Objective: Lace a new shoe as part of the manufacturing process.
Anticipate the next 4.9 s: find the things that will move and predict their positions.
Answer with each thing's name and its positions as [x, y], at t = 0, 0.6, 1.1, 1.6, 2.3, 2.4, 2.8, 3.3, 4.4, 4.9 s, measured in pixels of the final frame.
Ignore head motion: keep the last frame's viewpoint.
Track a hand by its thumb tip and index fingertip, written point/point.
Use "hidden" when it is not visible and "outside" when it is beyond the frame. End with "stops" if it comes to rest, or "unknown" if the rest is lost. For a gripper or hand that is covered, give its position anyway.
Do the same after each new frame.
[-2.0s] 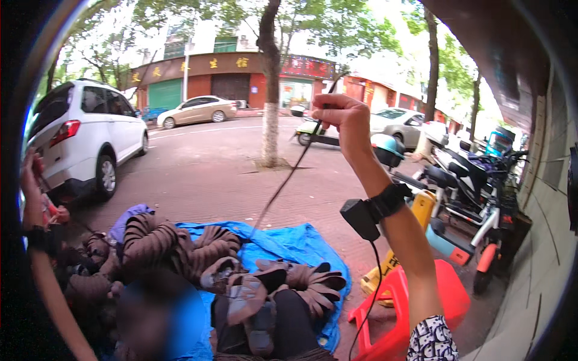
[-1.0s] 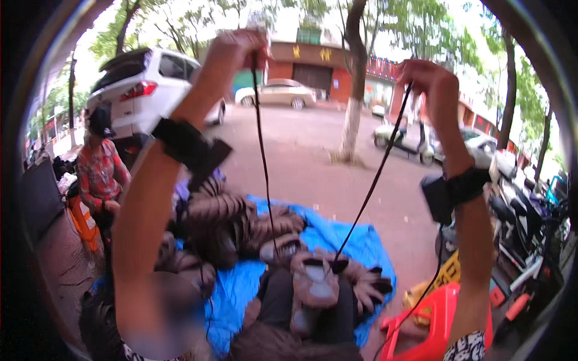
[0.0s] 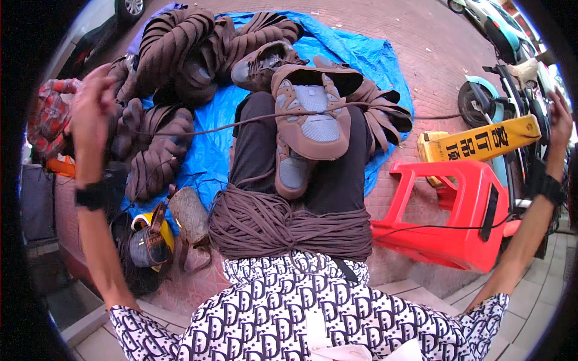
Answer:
brown and grey mesh shoe upper: [312, 116] [322, 143] [314, 147] [297, 148] [283, 146] [284, 146] [285, 145] [292, 140] [305, 135] [305, 137]
brown shoelace: [307, 113] [302, 134] [289, 141] [294, 142] [348, 137] [350, 137] [351, 137] [303, 143] [323, 135] [321, 133]
left hand: [103, 77]/[112, 68] [289, 131]/[287, 126] [283, 149]/[282, 137] [271, 138]/[268, 134] [264, 133]/[261, 144] [263, 133]/[260, 144] [284, 120]/[275, 121] [295, 127]/[296, 128] [317, 129]/[322, 129] [315, 131]/[312, 134]

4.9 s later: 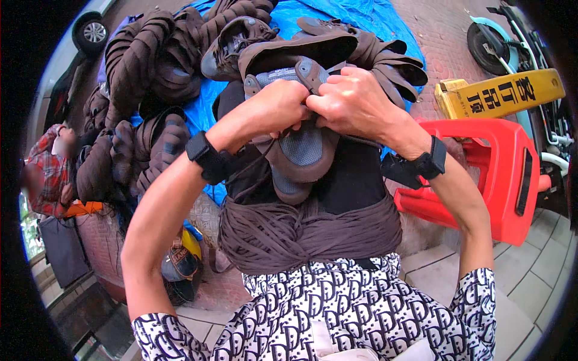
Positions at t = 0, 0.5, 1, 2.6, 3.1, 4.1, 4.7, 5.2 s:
brown and grey mesh shoe upper: [296, 119] [287, 122] [282, 128] [274, 128] stops
brown shoelace: [309, 116] [275, 122] [278, 121] [314, 71] [301, 66] [277, 116] [287, 140] [288, 128]
left hand: [302, 115]/[301, 118] [247, 103]/[255, 98] [279, 85]/[281, 80] [273, 152]/[278, 140] [258, 29]/[269, 25] [112, 129]/[120, 134] [126, 187]/[129, 182] [82, 194]/[83, 189]
right hand: [319, 113]/[322, 107] [298, 117]/[292, 99] [286, 130]/[278, 122] unknown

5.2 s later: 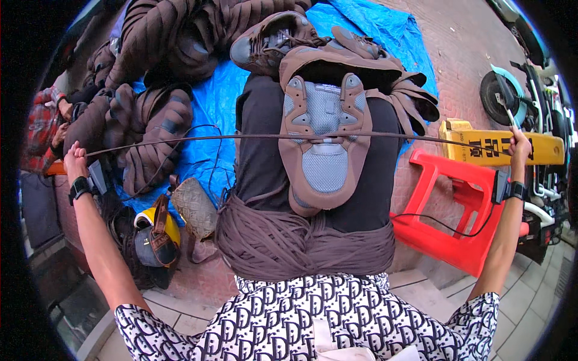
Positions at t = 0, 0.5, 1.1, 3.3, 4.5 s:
brown and grey mesh shoe upper: [324, 138] [324, 138] [316, 148] [320, 137] [321, 136]
brown shoelace: [323, 136] [309, 142] [306, 149] [329, 126] [328, 140]
left hand: [72, 147]/[74, 141] [226, 106]/[241, 102] [288, 139]/[289, 135] [319, 123]/[320, 122] [319, 138]/[311, 145]
right hand: [514, 125]/[510, 127] [356, 142]/[350, 134] [320, 153]/[314, 148] [338, 136]/[343, 137] [337, 132]/[335, 110]

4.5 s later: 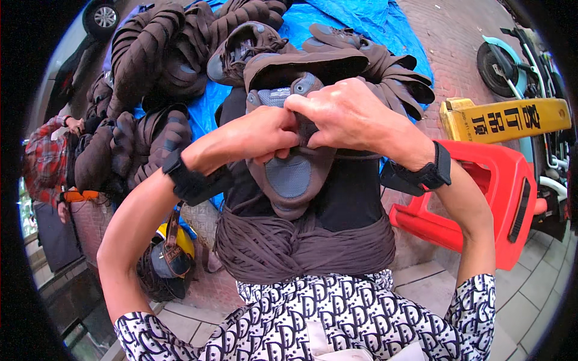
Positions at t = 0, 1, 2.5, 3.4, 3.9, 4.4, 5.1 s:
brown and grey mesh shoe upper: [291, 137] [293, 140] [293, 140] [294, 134] [288, 131] [294, 128] [315, 114]
brown shoelace: [302, 140] [297, 117] [301, 142] [307, 125] [295, 126] [296, 116] [309, 103]
left hand: [293, 139]/[287, 147] [126, 162]/[126, 146] [96, 180]/[98, 173] [288, 148]/[289, 141] [270, 142]/[276, 128] [280, 137]/[281, 127] [267, 112]/[268, 102]
right hand: [310, 130]/[302, 108] [443, 77]/[437, 78] [514, 79]/[505, 76] [314, 123]/[309, 118] [306, 128]/[292, 109] [306, 98]/[296, 94] [337, 87]/[327, 76]

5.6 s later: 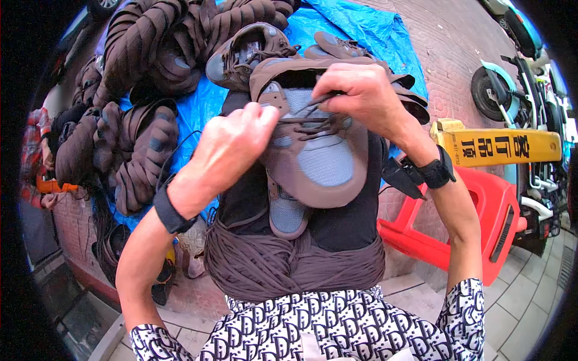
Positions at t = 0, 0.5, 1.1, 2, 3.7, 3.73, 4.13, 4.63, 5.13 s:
brown and grey mesh shoe upper: [316, 138] [303, 148] [306, 155] [296, 163] [297, 151] stops
brown shoelace: [305, 122] [294, 137] [305, 149] [286, 159] [298, 140] [297, 140] [297, 133] [303, 135] [288, 145]
left hand: [256, 130]/[258, 123] [234, 144]/[232, 138] [276, 163]/[280, 153] [270, 165]/[272, 156] [201, 122]/[215, 127] [190, 122]/[206, 126] [216, 142]/[237, 155] [258, 208]/[273, 198] [257, 224]/[270, 216]
right hand: [326, 105]/[321, 96] [349, 112]/[346, 99] [301, 141]/[290, 131] [296, 147]/[270, 140] [370, 92]/[363, 93] [379, 86]/[372, 87] [358, 113]/[350, 112] [345, 128]/[341, 120] [318, 143]/[322, 139]

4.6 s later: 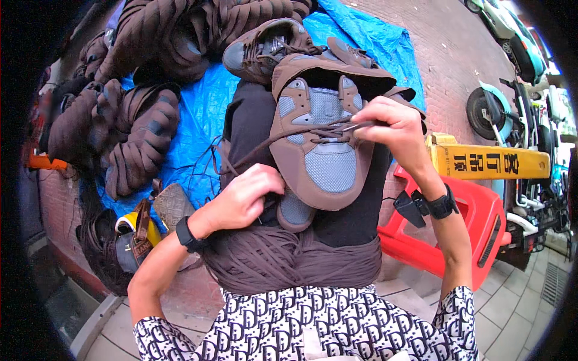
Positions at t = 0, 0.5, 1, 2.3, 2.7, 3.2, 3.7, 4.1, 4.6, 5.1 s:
brown and grey mesh shoe upper: [322, 143] [318, 144] [319, 147] [325, 151] [325, 150] [303, 158] [300, 160] [314, 150] [317, 151] [320, 150]
brown shoelace: [318, 131] [303, 139] [315, 130] [322, 144] [321, 145] [295, 153] [294, 150] [309, 141] stops
left hand: [261, 201]/[278, 192] [257, 217]/[273, 209] [250, 217]/[262, 213] [273, 159]/[281, 138] [276, 163]/[281, 143] [229, 167]/[230, 158] [224, 148]/[224, 142] [213, 80]/[231, 81] [284, 130]/[287, 122] [287, 134]/[288, 127]
right hand: [360, 129]/[357, 121] [332, 141]/[337, 137] [348, 135]/[336, 118] [366, 151]/[347, 114] [353, 148]/[341, 128] [342, 133]/[322, 111] [334, 151]/[323, 129] [364, 125]/[358, 117] [341, 132]/[338, 121] [333, 132]/[327, 126]

